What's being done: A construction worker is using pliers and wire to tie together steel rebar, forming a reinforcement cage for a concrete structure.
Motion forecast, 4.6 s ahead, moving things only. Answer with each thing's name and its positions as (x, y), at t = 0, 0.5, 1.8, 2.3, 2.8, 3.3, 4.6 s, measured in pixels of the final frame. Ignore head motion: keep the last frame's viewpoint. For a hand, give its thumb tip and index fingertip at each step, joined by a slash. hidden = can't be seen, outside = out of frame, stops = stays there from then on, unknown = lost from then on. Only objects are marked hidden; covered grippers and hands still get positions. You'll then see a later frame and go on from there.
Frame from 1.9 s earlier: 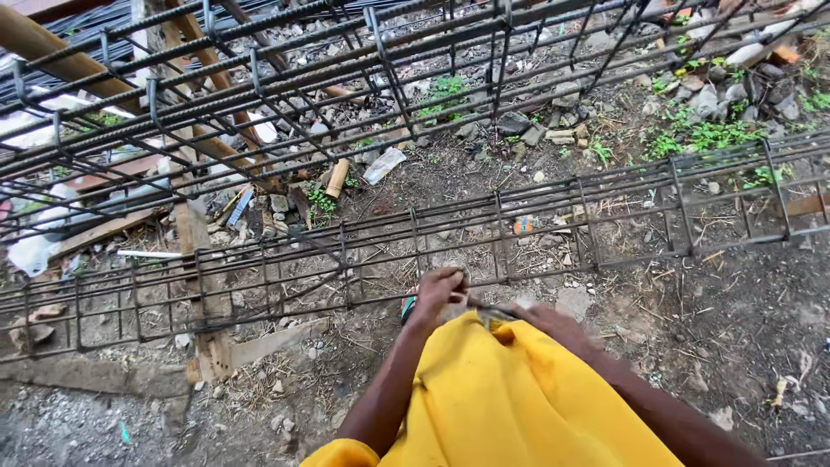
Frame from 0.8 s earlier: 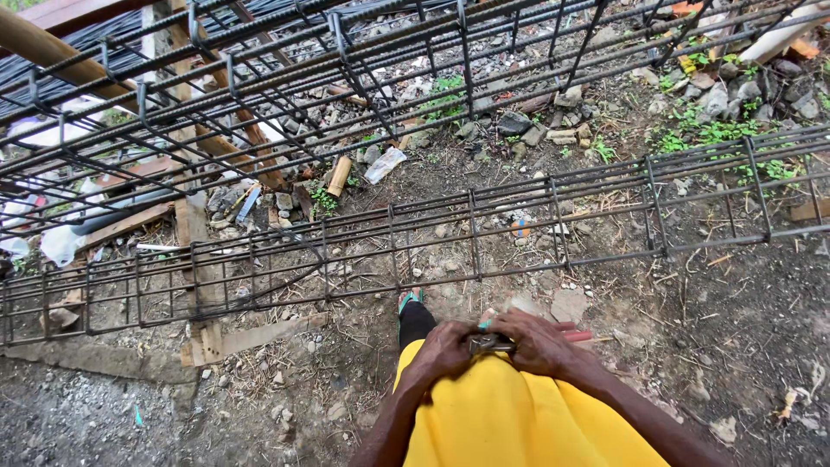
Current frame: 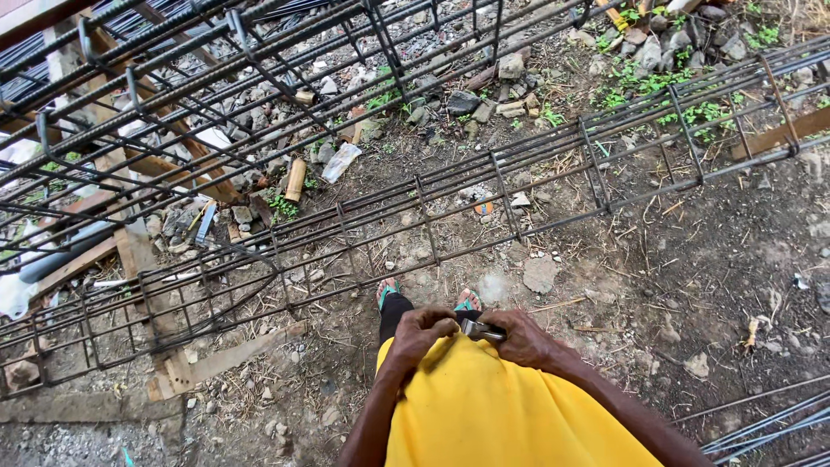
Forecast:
red-handled pliers: (498, 335) (488, 331) (504, 329) (510, 325) (511, 327) (517, 327) (488, 291)
left hand: (451, 323)/(457, 315) (448, 313)/(451, 318) (413, 308)/(416, 309) (405, 316)/(407, 321) (403, 316)/(406, 322) (407, 314)/(409, 318) (287, 294)/(288, 289)
right hand: (484, 336)/(474, 334) (477, 334)/(467, 325) (493, 336)/(467, 323) (494, 328)/(475, 321) (488, 325)/(481, 322) (491, 321)/(487, 320) (479, 296)/(482, 288)

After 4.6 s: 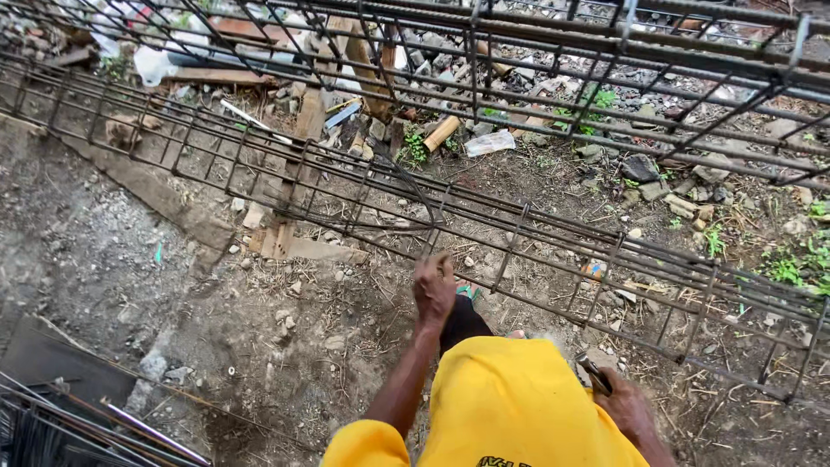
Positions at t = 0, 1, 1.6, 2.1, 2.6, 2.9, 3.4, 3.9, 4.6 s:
red-handled pliers: (602, 384) (506, 268) (455, 243) (472, 246) (475, 253) (555, 272) outside (622, 426) outside
bent bundle of thin tie wire: (431, 221) (418, 222) (421, 229) (421, 219) (429, 232) (435, 239) (444, 233) (459, 242) (459, 242)
single strand of tie wire: hidden hidden hidden hidden hidden hidden (817, 401) (630, 382) (643, 445)
left hand: (444, 260)/(447, 255) (428, 237)/(421, 229) (429, 237)/(426, 237) (427, 229)/(426, 227) (448, 243)/(433, 237) (444, 246)/(439, 246) (450, 240)/(441, 238) (655, 352)/(674, 373) (611, 327)/(619, 376)
right hand: (592, 383)/(595, 376) (486, 268)/(487, 278) (437, 215)/(446, 221) (460, 213)/(460, 221) (465, 218)/(460, 227) (527, 248)/(528, 253) outside/(821, 427) (628, 437)/(614, 428) outside

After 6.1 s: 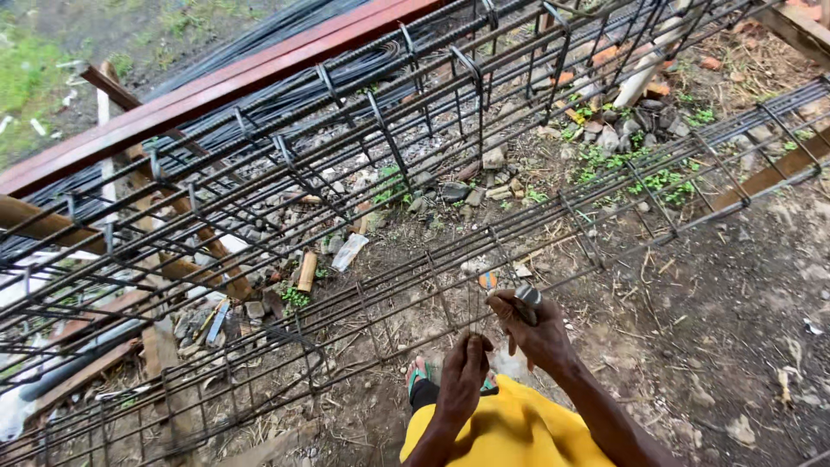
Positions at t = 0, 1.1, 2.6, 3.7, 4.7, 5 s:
red-handled pliers: (527, 311) (525, 321) (505, 358) (476, 316) (467, 305) (461, 296)
single strand of tie wire: (480, 320) (493, 342) (477, 354) (453, 315) (444, 299) (442, 297)
left hand: (476, 338)/(491, 351) (494, 362)/(510, 376) (477, 343)/(481, 346) (444, 305)/(445, 311) (433, 289)/(434, 293) (435, 290)/(435, 297)
right hand: (494, 304)/(489, 301) (496, 315)/(485, 320) (485, 359)/(484, 365) (467, 314)/(472, 319) (452, 313)/(457, 320) (446, 301)/(452, 311)

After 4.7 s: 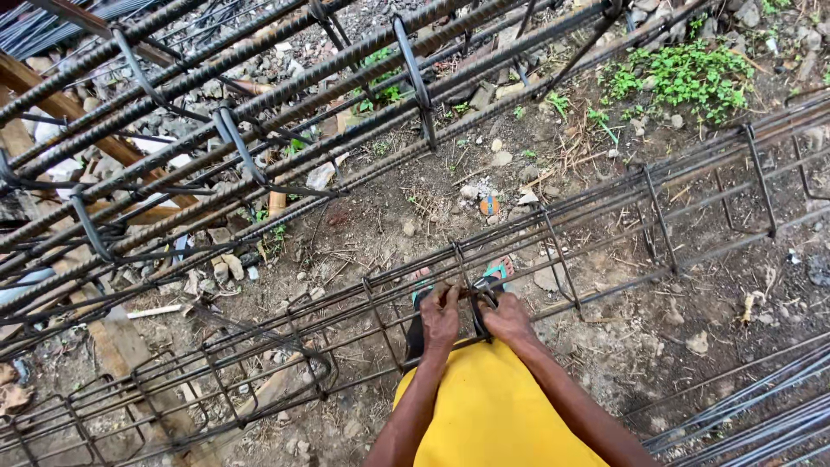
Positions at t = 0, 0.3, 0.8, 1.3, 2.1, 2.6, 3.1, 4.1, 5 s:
red-handled pliers: (493, 298) (489, 294) (490, 293) (495, 297) (495, 298) (504, 300) (498, 318) (522, 313) (469, 288)
left hand: (456, 285)/(455, 287) (457, 286)/(455, 290) (458, 292)/(458, 295) (476, 285)/(460, 283) (470, 283)/(465, 283) (471, 285)/(468, 300) (477, 280)/(473, 294) (461, 300)/(469, 298) (469, 297)/(469, 298)
right hand: (476, 312)/(479, 313) (473, 304)/(476, 308) (474, 300)/(476, 306) (478, 302)/(484, 309) (479, 298)/(479, 300) (481, 293)/(489, 296) (476, 325)/(473, 295) (480, 292)/(489, 299) (455, 298)/(462, 303)

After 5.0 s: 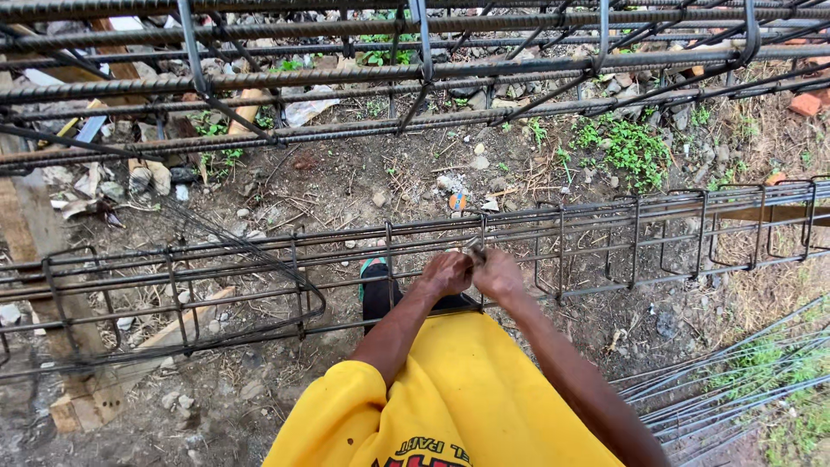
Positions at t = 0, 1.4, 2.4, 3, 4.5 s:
red-handled pliers: (485, 262) (538, 305) (543, 299) (553, 292) (556, 290)
single strand of tie wire: (472, 257) (482, 275) hidden hidden hidden
left hand: (471, 272)/(467, 274) (476, 290)/(472, 291) (523, 290)/(530, 282) (547, 301)/(548, 282) (562, 307)/(548, 298)
right hand: (471, 268)/(472, 275) (518, 310)/(510, 299) (541, 318)/(547, 326) (578, 315)/(584, 297) (563, 307)/(570, 309)

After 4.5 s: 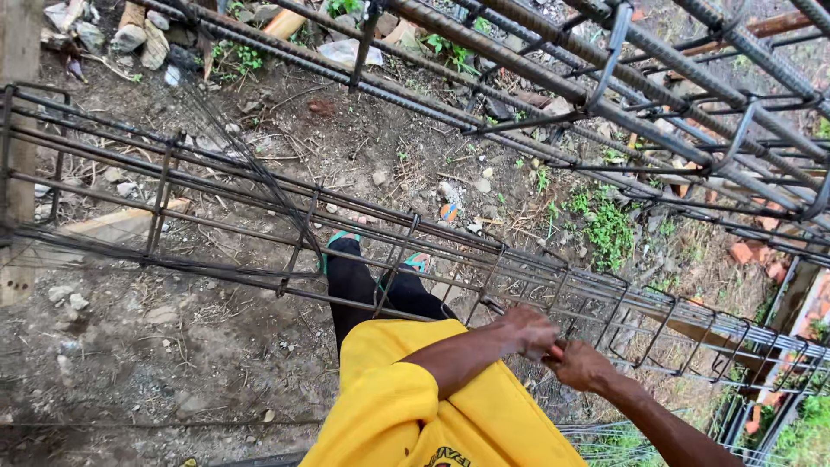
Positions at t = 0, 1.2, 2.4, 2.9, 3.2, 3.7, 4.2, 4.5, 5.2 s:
red-handled pliers: (545, 342) (512, 439) outside outside outside outside outside (564, 437) (575, 398)
left hand: (548, 361)/(536, 347) (496, 396)/(492, 395) outside outside outside outside (576, 437)/(566, 446) (539, 387)/(536, 392) (539, 305)/(531, 300)
right hand: (545, 360)/(548, 364) outside/(495, 446) outside outside outside outside outside (560, 440)/(557, 422) (573, 376)/(565, 368)

